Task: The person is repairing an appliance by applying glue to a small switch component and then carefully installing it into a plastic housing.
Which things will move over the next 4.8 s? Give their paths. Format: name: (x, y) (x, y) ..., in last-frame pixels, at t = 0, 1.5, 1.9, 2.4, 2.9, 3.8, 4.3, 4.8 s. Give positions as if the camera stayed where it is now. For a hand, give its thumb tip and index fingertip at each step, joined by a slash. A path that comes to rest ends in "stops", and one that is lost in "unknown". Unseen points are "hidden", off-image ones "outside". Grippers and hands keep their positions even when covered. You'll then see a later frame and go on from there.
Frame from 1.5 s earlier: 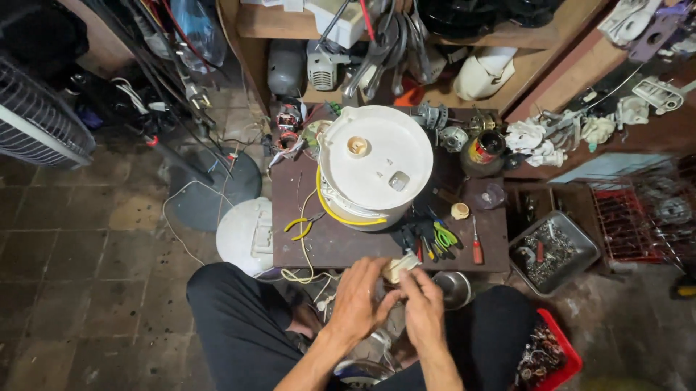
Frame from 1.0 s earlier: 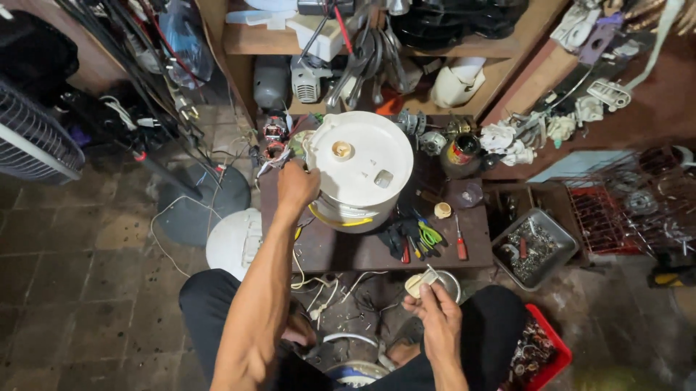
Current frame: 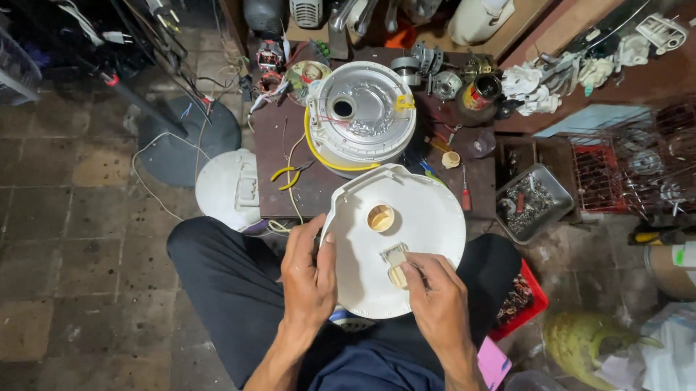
white round plastic cooker lid: (394, 241) (404, 246) (424, 218) (411, 223) (420, 227) (401, 219) stops
small cream plastic latch button: (398, 266) (409, 275) (415, 252) (399, 256) (404, 262) (391, 253) stops
left hand: (327, 238)/(325, 216) (331, 226)/(332, 208) (359, 258)/(360, 220) (389, 264)/(364, 239) (389, 269)/(367, 245) (368, 258)/(350, 234) (376, 265)/(350, 237) (380, 267)/(351, 238)
right hand: (408, 267)/(405, 256) (480, 248)/(520, 220) (506, 242)/(485, 235) (420, 265)/(451, 243) (393, 282)/(408, 239) (424, 244)/(431, 226) (410, 251)/(420, 224) (410, 245)/(417, 234)

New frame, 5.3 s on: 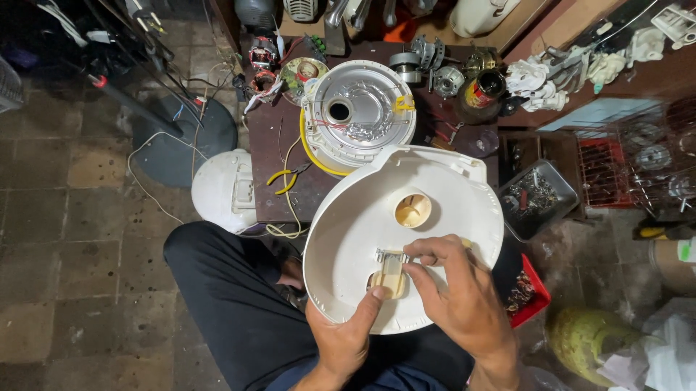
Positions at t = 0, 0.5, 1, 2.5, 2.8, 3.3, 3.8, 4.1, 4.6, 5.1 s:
white round plastic cooker lid: (403, 239) (397, 236) (402, 245) (397, 252) (400, 250) (400, 247) (391, 237) (381, 235) (376, 231) (195, 232)
small cream plastic latch button: (390, 275) (385, 273) (388, 278) (384, 285) (385, 285) (387, 283) (375, 277) (369, 269) (370, 265) (348, 220)
left hand: (378, 288)/(345, 251) (369, 279)/(352, 235) (374, 285)/(366, 235) (365, 293)/(334, 245) (367, 296)/(333, 252) (367, 296)/(326, 256) (356, 291)/(332, 261) (351, 283)/(334, 262) (348, 273)/(334, 258) (178, 284)/(165, 265)
right hand: (407, 267)/(416, 250) (500, 277)/(528, 282) (502, 292)/(511, 269) (521, 307)/(533, 297) (523, 291)/(533, 280) (517, 275)/(529, 268) (369, 294)/(380, 253) (371, 292)/(368, 243) (364, 283)/(372, 235) (341, 235)/(356, 200)

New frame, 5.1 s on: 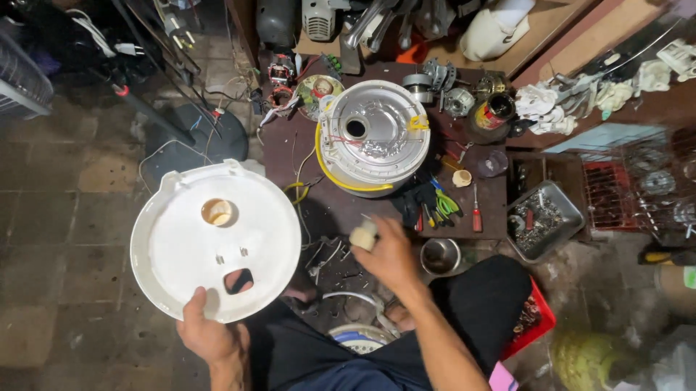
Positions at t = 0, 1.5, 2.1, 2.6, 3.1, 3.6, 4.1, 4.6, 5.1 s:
white round plastic cooker lid: (216, 241) (294, 257) (301, 256) (293, 257) (320, 258) (364, 252) (398, 274) (407, 270) (404, 266)
small cream plastic latch button: (363, 235) hidden hidden hidden hidden hidden (336, 208) stops
blue-handled craft knife: (434, 184) (434, 184) (434, 184) (445, 190) (459, 198) (478, 209) (411, 302) (408, 296) (409, 293)
left hand: (199, 291)/(186, 272) (266, 291)/(259, 278) (272, 286)/(265, 276) (263, 291)/(255, 269) (279, 286)/(282, 262) (329, 265)/(322, 249) (363, 281)/(362, 267) (390, 289)/(355, 258) (391, 281)/(355, 256)
right hand: (355, 249)/(371, 214) (411, 204)/(418, 189) (405, 204)/(419, 201) (438, 185)/(436, 186) (436, 182)/(436, 174) (474, 233)/(462, 227) (424, 327)/(418, 301) (420, 318)/(415, 296) (419, 312)/(416, 293)

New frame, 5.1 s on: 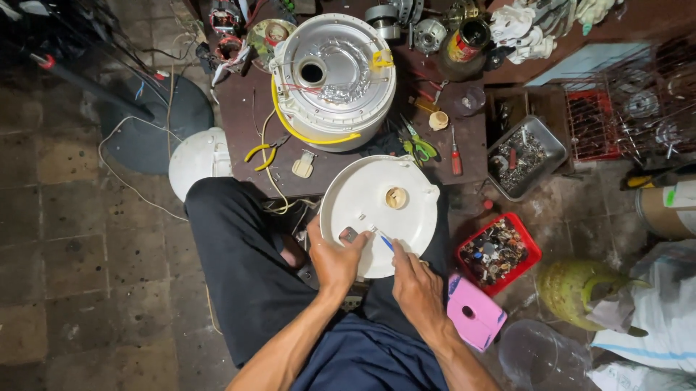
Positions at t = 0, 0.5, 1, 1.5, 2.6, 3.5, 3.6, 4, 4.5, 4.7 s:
white round plastic cooker lid: (380, 216) (379, 216) (372, 217) (376, 218) (378, 222) (373, 223) (373, 223) (368, 217) (367, 219) (349, 210)
blue-handled craft knife: (388, 243) (385, 242) (380, 242) (383, 244) (385, 245) (380, 245) (380, 246) (407, 243) (376, 243) (401, 282)
left hand: (367, 233)/(328, 212) (346, 232)/(338, 225) (334, 230)/(334, 226) (338, 230)/(340, 225) (343, 238)/(344, 233) (335, 241)/(335, 232) (334, 242)/(333, 233) (333, 239)/(333, 225) (333, 247)/(326, 223) (302, 242)/(334, 238)
right hand: (399, 260)/(394, 242) (395, 261)/(391, 240) (390, 261)/(384, 241) (393, 262)/(386, 243) (394, 264)/(385, 247) (393, 268)/(384, 244) (392, 267)/(384, 244) (410, 258)/(405, 240) (369, 245)/(375, 233) (370, 291)/(384, 292)

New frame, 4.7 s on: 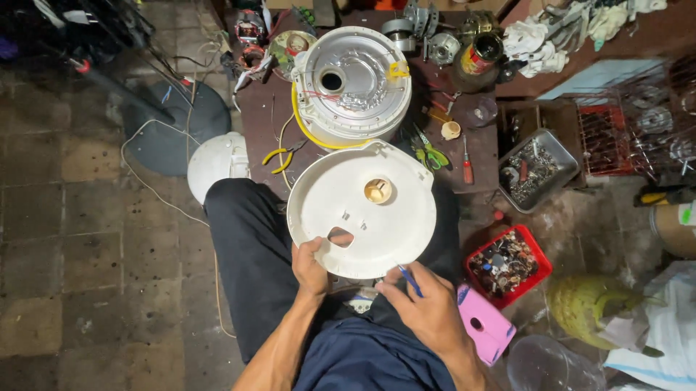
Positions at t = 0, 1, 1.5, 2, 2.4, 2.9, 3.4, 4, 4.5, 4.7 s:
white round plastic cooker lid: (362, 210) (362, 236) (370, 232) (372, 229) (371, 229) (371, 230) (370, 232) (368, 233) (365, 227) (360, 229)
blue-handled craft knife: (411, 280) (411, 230) (387, 247) (388, 247) (387, 247) (388, 247) (385, 242) (382, 244) (417, 244) (462, 224)
left hand: (316, 239)/(347, 236) (338, 242)/(325, 223) (335, 235)/(340, 217) (338, 239)/(339, 219) (339, 239)/(341, 222) (337, 240)/(339, 223) (342, 242)/(339, 224) (340, 244)/(337, 225) (318, 237)/(322, 235) (309, 240)/(318, 228)
right hand: (381, 288)/(394, 290) (416, 249)/(410, 235) (397, 263)/(391, 240) (396, 259)/(392, 242) (395, 260)/(390, 241) (394, 262)/(391, 242) (386, 263)/(384, 245) (382, 262)/(382, 244) (417, 268)/(418, 239) (456, 235)/(460, 216)

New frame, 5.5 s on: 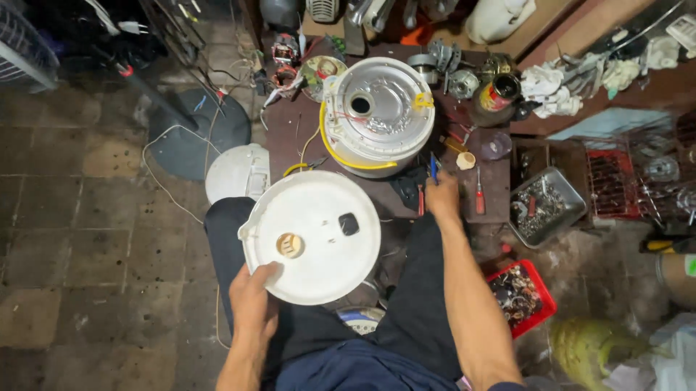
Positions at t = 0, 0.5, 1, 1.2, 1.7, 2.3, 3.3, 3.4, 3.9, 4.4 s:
white round plastic cooker lid: (311, 237) (263, 265) (279, 247) (305, 247) (325, 250) (329, 256) (344, 269) stops
small cream plastic latch button: (337, 184) (333, 183) (354, 208) (329, 257) (339, 260) (345, 264) (360, 276) stops
left hand: (279, 268)/(272, 246) (187, 268)/(206, 268) (205, 246)/(217, 253) (236, 225)/(251, 237) (257, 221)/(267, 241) (264, 223)/(258, 256) (239, 282)/(266, 246) (236, 285)/(265, 250) (235, 290)/(263, 254) (242, 272)/(275, 248)
right hand: (431, 179)/(432, 184) (323, 187)/(347, 191) (356, 223)/(368, 205) (340, 269)/(340, 240) (354, 276)/(348, 245) (358, 283)/(354, 252) (386, 283)/(383, 266) (386, 283)/(382, 268) (385, 287)/(382, 272) (388, 289)/(381, 266)

